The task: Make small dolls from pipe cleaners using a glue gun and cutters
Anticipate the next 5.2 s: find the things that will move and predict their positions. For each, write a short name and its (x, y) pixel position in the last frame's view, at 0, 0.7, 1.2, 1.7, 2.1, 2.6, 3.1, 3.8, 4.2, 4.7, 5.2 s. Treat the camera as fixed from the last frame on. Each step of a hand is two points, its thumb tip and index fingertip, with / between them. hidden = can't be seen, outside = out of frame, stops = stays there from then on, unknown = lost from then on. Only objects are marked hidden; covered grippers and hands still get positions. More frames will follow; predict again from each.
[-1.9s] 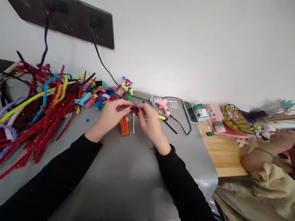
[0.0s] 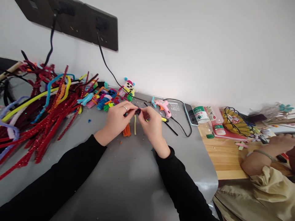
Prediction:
magenta pipe cleaner coil: (138, 112) (137, 111) (138, 110) (135, 106) (138, 108) (140, 110) (139, 110) (137, 111) (138, 112) (137, 112) (137, 115)
left hand: (135, 108)/(138, 111) (133, 108)/(138, 110) (136, 106)/(136, 106) (133, 103)/(132, 102) (134, 107)/(138, 104) (135, 109)/(139, 108) (134, 109)/(140, 106) (139, 109)/(135, 110) (140, 111)/(136, 111) (137, 108)/(134, 110) (134, 113)/(133, 118)
right hand: (141, 113)/(139, 115) (140, 113)/(137, 117) (142, 110)/(136, 110) (141, 106)/(139, 109) (140, 108)/(138, 110) (141, 107)/(140, 110) (139, 108)/(139, 111) (137, 111)/(138, 111) (139, 111)/(139, 113) (138, 112)/(135, 115) (141, 116)/(138, 120)

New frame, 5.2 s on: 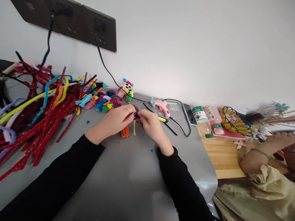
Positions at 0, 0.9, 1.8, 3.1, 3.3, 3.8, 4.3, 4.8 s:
magenta pipe cleaner coil: (136, 115) (136, 118) (134, 111) (142, 135) stops
pink glue gun: (162, 106) (162, 106) (162, 106) (178, 94) (178, 91) (162, 98) stops
orange and blue pipe cleaner doll: (125, 131) (125, 131) (125, 131) (125, 120) stops
left hand: (133, 113)/(132, 118) (137, 111)/(131, 119) (132, 107)/(127, 113) (132, 115)/(126, 115) (134, 115)/(131, 110) (134, 115)/(134, 111) (133, 115)/(136, 111) (133, 115)/(136, 110)
right hand: (140, 116)/(137, 120) (136, 112)/(139, 122) (147, 106)/(143, 107) (175, 101)/(181, 99) (173, 98)/(177, 100) (162, 105)/(167, 107) stops

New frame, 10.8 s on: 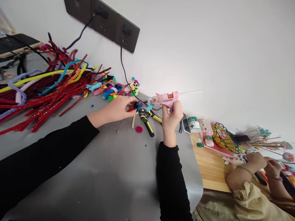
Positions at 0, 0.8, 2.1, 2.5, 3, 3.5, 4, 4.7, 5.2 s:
magenta pipe cleaner coil: (139, 130) (139, 130) (138, 130) (142, 117) (147, 109) (146, 108) stops
pink glue gun: (165, 99) (166, 99) (157, 109) (157, 109) hidden hidden hidden hidden hidden
orange and blue pipe cleaner doll: (133, 107) (132, 105) (129, 105) (130, 106) (136, 114) stops
left hand: (136, 110)/(138, 107) (136, 108)/(139, 105) (135, 104)/(131, 99) (136, 106)/(132, 100) (140, 119)/(139, 114) (139, 118)/(140, 112) (139, 116)/(139, 111) stops
right hand: (166, 103)/(168, 111) (166, 104)/(169, 110) (139, 128)/(138, 126) (144, 115)/(144, 116) (149, 108)/(150, 106) (148, 108)/(148, 107) (148, 108)/(146, 109) (145, 108)/(142, 106) (148, 106)/(144, 101)

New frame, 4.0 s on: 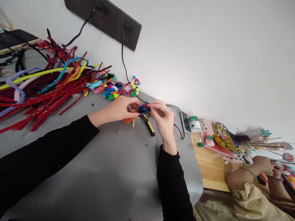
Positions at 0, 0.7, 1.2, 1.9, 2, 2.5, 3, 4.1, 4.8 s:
right hand: (149, 107)/(147, 108) (146, 107)/(143, 105) (149, 105)/(145, 101) (143, 108)/(142, 107) (144, 109)/(142, 107) (147, 105)/(142, 106) (144, 107)/(142, 107) (143, 108)/(144, 104) (146, 105)/(147, 100)

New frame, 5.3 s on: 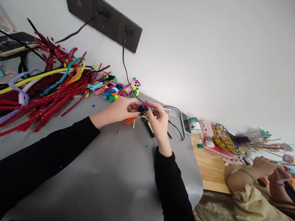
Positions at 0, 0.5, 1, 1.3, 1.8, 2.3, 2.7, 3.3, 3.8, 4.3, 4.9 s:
magenta pipe cleaner coil: (143, 106) (143, 107) (145, 108) (145, 108) (145, 107) (144, 107) (144, 107) (144, 106) (143, 102) (139, 94) (142, 95)
left hand: (140, 114)/(140, 109) (139, 114)/(139, 111) (139, 115)/(139, 111) (139, 114)/(139, 111) (139, 114)/(139, 111) (139, 115)/(139, 112) (139, 114)/(139, 112) (138, 115)/(139, 112) (142, 109)/(137, 106) (142, 104)/(135, 100) (138, 95)/(136, 98)
right hand: (147, 108)/(144, 105) (145, 107)/(144, 104) (142, 108)/(141, 107) (142, 108)/(141, 108) (141, 108)/(141, 105) (143, 106)/(140, 107) (143, 107)/(140, 106) (143, 106)/(141, 105) (151, 102)/(144, 102) (133, 114)/(138, 108) (135, 115)/(139, 108)

